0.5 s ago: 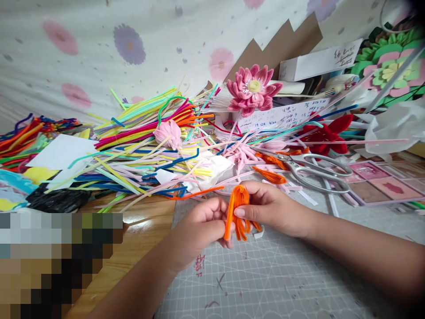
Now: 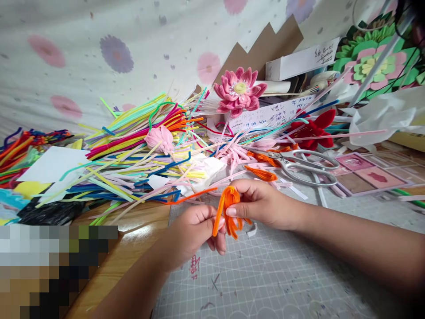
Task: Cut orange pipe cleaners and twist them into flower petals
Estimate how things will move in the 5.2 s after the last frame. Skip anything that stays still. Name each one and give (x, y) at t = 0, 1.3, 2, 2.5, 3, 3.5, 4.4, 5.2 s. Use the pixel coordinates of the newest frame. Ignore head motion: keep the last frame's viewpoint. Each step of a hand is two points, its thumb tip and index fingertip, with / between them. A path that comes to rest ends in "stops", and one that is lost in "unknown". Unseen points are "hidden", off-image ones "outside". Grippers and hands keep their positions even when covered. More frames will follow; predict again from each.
folded orange pipe cleaner bundle: (230, 209) (220, 214) (223, 215) (223, 213) (210, 202) (210, 208) stops
left hand: (226, 219)/(226, 231) (225, 209)/(225, 215) (227, 211)/(227, 213) (221, 213)/(226, 214) (213, 202)/(214, 205) (215, 205)/(212, 200) (216, 206)/(211, 203) (215, 207)/(209, 210)
right hand: (224, 213)/(230, 211) (222, 203)/(228, 204) (222, 213)/(227, 212) (225, 213)/(230, 209) (223, 214)/(227, 208) (230, 212)/(220, 198) (228, 206)/(225, 209) (228, 202)/(225, 208)

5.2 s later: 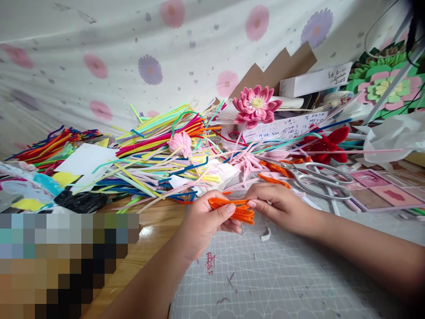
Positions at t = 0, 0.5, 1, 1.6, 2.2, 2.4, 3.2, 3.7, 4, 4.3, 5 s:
folded orange pipe cleaner bundle: (232, 209) (232, 206) (218, 193) (226, 195) (224, 196) (234, 205) (241, 223) (239, 214) (241, 220) (239, 225) (239, 244)
left hand: (238, 206)/(230, 208) (233, 199)/(229, 199) (219, 188)/(216, 191) (225, 192)/(227, 197) (223, 190)/(223, 198) (230, 195)/(230, 203) (246, 209)/(249, 225) (239, 205)/(239, 213) (244, 215)/(243, 223) (244, 224)/(243, 230) (250, 241)/(242, 244)
right hand: (248, 203)/(244, 209) (249, 214)/(249, 226) (243, 210)/(250, 215) (243, 204)/(239, 205) (246, 205)/(237, 198) (253, 215)/(244, 216) (249, 243)/(243, 233) (249, 230)/(247, 227) (252, 242)/(256, 232) (251, 241)/(256, 233) (247, 256)/(244, 237)

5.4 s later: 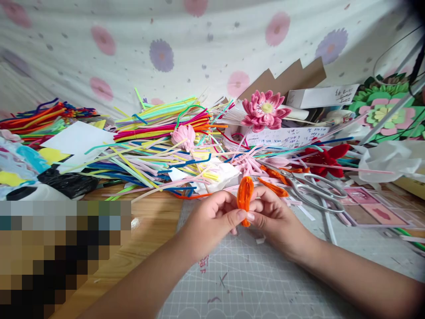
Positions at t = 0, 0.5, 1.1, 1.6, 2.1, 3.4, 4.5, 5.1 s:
folded orange pipe cleaner bundle: (245, 200) (241, 199) (241, 197) (229, 186) (236, 196) (230, 204) (241, 247) (238, 203)
left hand: (249, 210)/(244, 211) (239, 205)/(239, 214) (242, 207)/(241, 212) (230, 195)/(227, 200) (242, 208)/(240, 204) (233, 212)/(236, 218) (258, 259)/(254, 269) (250, 213)/(244, 217)
right hand: (246, 215)/(250, 204) (241, 208)/(243, 210) (243, 212)/(249, 204) (249, 216)/(249, 196) (240, 217)/(247, 209) (246, 215)/(244, 218) (257, 268)/(259, 260) (257, 213)/(258, 221)

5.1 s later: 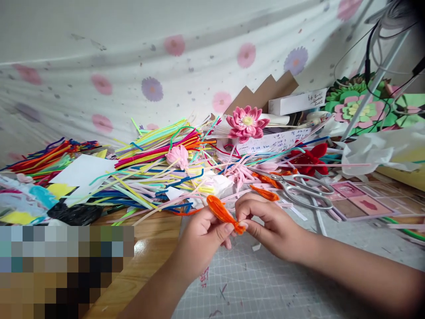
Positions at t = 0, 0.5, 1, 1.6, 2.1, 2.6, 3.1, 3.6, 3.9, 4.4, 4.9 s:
folded orange pipe cleaner bundle: (224, 214) (222, 214) (215, 230) (227, 211) (223, 206) (222, 206) (219, 204) (227, 217) (231, 214) (235, 212) (234, 225)
left hand: (235, 222)/(232, 226) (230, 215)/(229, 227) (226, 237)/(231, 241) (226, 222)/(222, 224) (226, 217)/(229, 229) (228, 218)/(233, 226) (225, 217)/(230, 227) (231, 230)/(238, 247) (230, 225)/(234, 241) (230, 227)/(229, 235) (233, 219)/(234, 217)
right hand: (241, 222)/(242, 229) (238, 223)/(234, 226) (229, 241)/(236, 241) (236, 226)/(234, 233) (237, 224)/(234, 227) (238, 224)/(237, 226) (232, 222)/(233, 221) (233, 238)/(228, 212) (234, 231)/(224, 210) (231, 216)/(233, 220) (230, 222)/(238, 227)

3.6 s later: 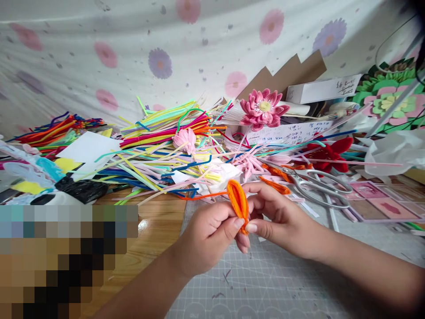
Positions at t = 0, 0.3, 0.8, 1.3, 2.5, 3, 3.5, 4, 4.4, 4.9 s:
folded orange pipe cleaner bundle: (239, 206) (241, 203) (245, 201) (243, 214) (240, 232) (240, 237) (242, 229) (243, 226) (240, 225) (241, 216)
left hand: (243, 219)/(250, 237) (240, 214)/(243, 230) (238, 215)/(236, 224) (243, 208)/(243, 206) (239, 220)/(236, 221) (240, 225)/(235, 224) (242, 215)/(236, 214) (243, 219)/(239, 218) (238, 213)/(233, 214) (242, 217)/(240, 213)
right hand: (247, 228)/(242, 200) (244, 221)/(234, 198) (241, 205)/(243, 209) (240, 211)/(247, 217) (245, 218)/(246, 219) (247, 222)/(247, 223) (243, 222)/(248, 223) (242, 219)/(246, 220) (239, 219)/(244, 221) (241, 212)/(245, 211)

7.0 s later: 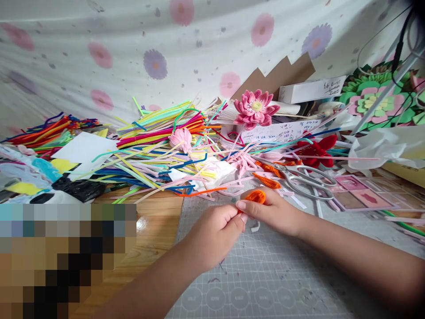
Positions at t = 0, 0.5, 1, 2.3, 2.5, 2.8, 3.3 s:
folded orange pipe cleaner bundle: (250, 201) (258, 204) (255, 207) (248, 205) (248, 203) (243, 194) (242, 192)
left hand: (245, 214)/(242, 234) (255, 221)/(255, 234) (250, 221)/(249, 241) (249, 216)/(247, 235) (250, 216)/(249, 235) (239, 199)/(243, 217) (233, 194)/(239, 212)
right hand: (234, 208)/(247, 224) (244, 205)/(263, 228) (245, 198)/(257, 223) (239, 197)/(248, 217) (238, 197)/(248, 219) (243, 201)/(241, 209) (240, 198)/(240, 199)

